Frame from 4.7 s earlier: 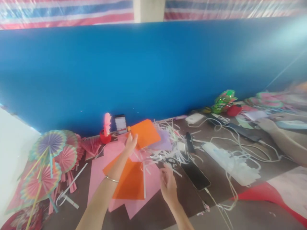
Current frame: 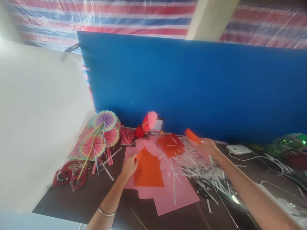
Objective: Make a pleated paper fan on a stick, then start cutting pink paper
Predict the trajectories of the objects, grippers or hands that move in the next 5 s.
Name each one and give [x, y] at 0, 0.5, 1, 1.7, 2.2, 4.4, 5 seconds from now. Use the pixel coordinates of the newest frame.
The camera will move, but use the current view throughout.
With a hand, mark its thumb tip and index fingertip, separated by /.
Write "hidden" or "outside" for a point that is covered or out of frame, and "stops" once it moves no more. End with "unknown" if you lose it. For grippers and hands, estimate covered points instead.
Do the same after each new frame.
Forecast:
small pink paper square: hidden hidden [183, 143] [166, 176] [148, 174] [141, 166] [134, 159]
orange paper square: [145, 168] [145, 168] [145, 165] [146, 169] [140, 188] [136, 183] [141, 146]
orange paper square: [152, 172] [151, 173] [150, 169] [145, 173] [156, 160] [155, 171] [147, 161]
left hand: [135, 159]/[138, 159] [135, 159]/[137, 160] [134, 156]/[136, 160] [136, 156]/[138, 159] [142, 162]/[141, 162] [134, 156]/[133, 158] [127, 152]/[126, 153]

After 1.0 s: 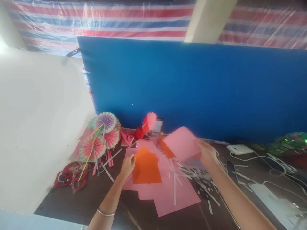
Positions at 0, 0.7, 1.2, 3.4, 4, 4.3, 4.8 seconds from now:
small pink paper square: [182, 143] [166, 177] [148, 175] [141, 167] [134, 159] [134, 160] [137, 162]
orange paper square: [144, 165] [152, 173] [150, 192] [141, 188] [147, 149] [147, 151] [150, 150]
orange paper square: [150, 169] [146, 174] [157, 161] [156, 172] [148, 162] [149, 163] [151, 163]
large pink paper sheet: [130, 181] [130, 181] [130, 181] [130, 181] [130, 181] [130, 181] [157, 174]
left hand: [134, 157]/[136, 161] [136, 157]/[138, 160] [142, 162]/[141, 162] [134, 157]/[133, 159] [127, 153]/[126, 154] [127, 154]/[126, 156] [130, 154]/[128, 152]
right hand: [196, 139]/[193, 139] [182, 170]/[179, 168] [166, 170]/[164, 164] [177, 186]/[173, 175] [176, 200]/[174, 184] [164, 181]/[164, 173] [170, 178]/[168, 172]

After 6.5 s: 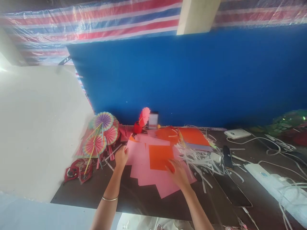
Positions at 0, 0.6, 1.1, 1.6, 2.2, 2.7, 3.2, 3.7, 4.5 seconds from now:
small pink paper square: [136, 153] [135, 155] [141, 156] [156, 158] [158, 156] stops
orange paper square: [132, 139] [132, 150] stops
orange paper square: [161, 157] [162, 156] [162, 156] [170, 153] stops
left hand: [127, 149]/[127, 148] [145, 164]/[144, 153] [150, 161]/[150, 158] [150, 167]/[155, 167] [151, 166]/[154, 168] [151, 166]/[150, 168] [149, 165]/[149, 168] stops
right hand: [168, 165]/[168, 160] [169, 167]/[168, 164] [164, 166]/[162, 159] [173, 167]/[169, 164] [167, 169]/[165, 171] [167, 168]/[167, 171] stops

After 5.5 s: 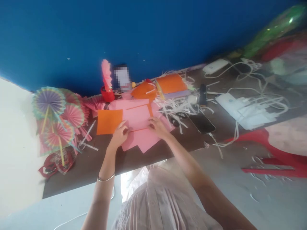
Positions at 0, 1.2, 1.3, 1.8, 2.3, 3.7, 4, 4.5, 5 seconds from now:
left hand: [131, 129]/[129, 133] [130, 129]/[128, 131] [130, 129]/[128, 131] [130, 128]/[128, 131] [128, 130]/[130, 127] [146, 139]/[142, 126] [143, 139]/[141, 127] [137, 137]/[137, 126] [126, 137]/[126, 127]
right hand: [148, 126]/[147, 126] [148, 125]/[152, 127] [148, 125]/[152, 127] [147, 124]/[152, 127] [147, 125]/[152, 127] [141, 137]/[139, 127] [147, 136]/[145, 126] [153, 136]/[150, 124] [153, 136]/[150, 125]

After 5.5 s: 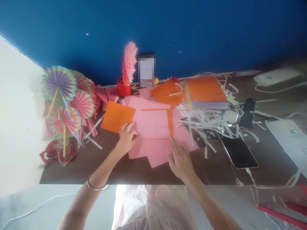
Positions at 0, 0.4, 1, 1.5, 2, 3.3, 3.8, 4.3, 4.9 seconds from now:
small pink paper square: [153, 125] [154, 125] [155, 126] [155, 127] [155, 127] [160, 127] [158, 127] stops
left hand: [139, 136]/[136, 138] [138, 136]/[137, 138] [137, 136]/[136, 138] [132, 135]/[135, 137] [146, 150]/[145, 137] [135, 147]/[135, 134] [143, 150]/[148, 142] [140, 142]/[145, 144] [141, 139]/[146, 139]
right hand: [169, 151]/[169, 137] [155, 141]/[151, 138] [147, 135]/[149, 138] [148, 135]/[148, 136] [151, 136]/[149, 135] [170, 151]/[169, 141] [178, 149]/[174, 142] [171, 142]/[166, 142] [163, 141]/[160, 139]

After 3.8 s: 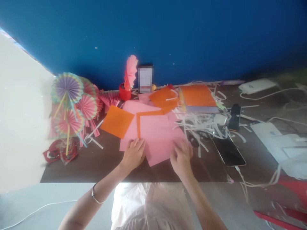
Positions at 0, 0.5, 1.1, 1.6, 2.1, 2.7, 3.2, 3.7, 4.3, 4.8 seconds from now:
small pink paper square: [156, 128] [156, 128] [155, 127] [157, 129] [150, 131] [149, 132] [161, 132] [155, 132] stops
left hand: [142, 149]/[147, 142] [140, 141]/[144, 144] [140, 139]/[145, 140] [145, 140]/[147, 142] [137, 139]/[142, 139] [145, 144]/[145, 144] [131, 142]/[130, 143] [140, 145]/[143, 146] [140, 140]/[138, 141] [140, 139]/[137, 139]
right hand: [174, 148]/[171, 142] [168, 142]/[163, 142] [161, 141]/[158, 139] [157, 142]/[154, 143] [173, 144]/[171, 147] [160, 143]/[154, 144] [173, 143]/[164, 143] [159, 148]/[155, 148] [161, 146]/[160, 145] [161, 145]/[162, 147]

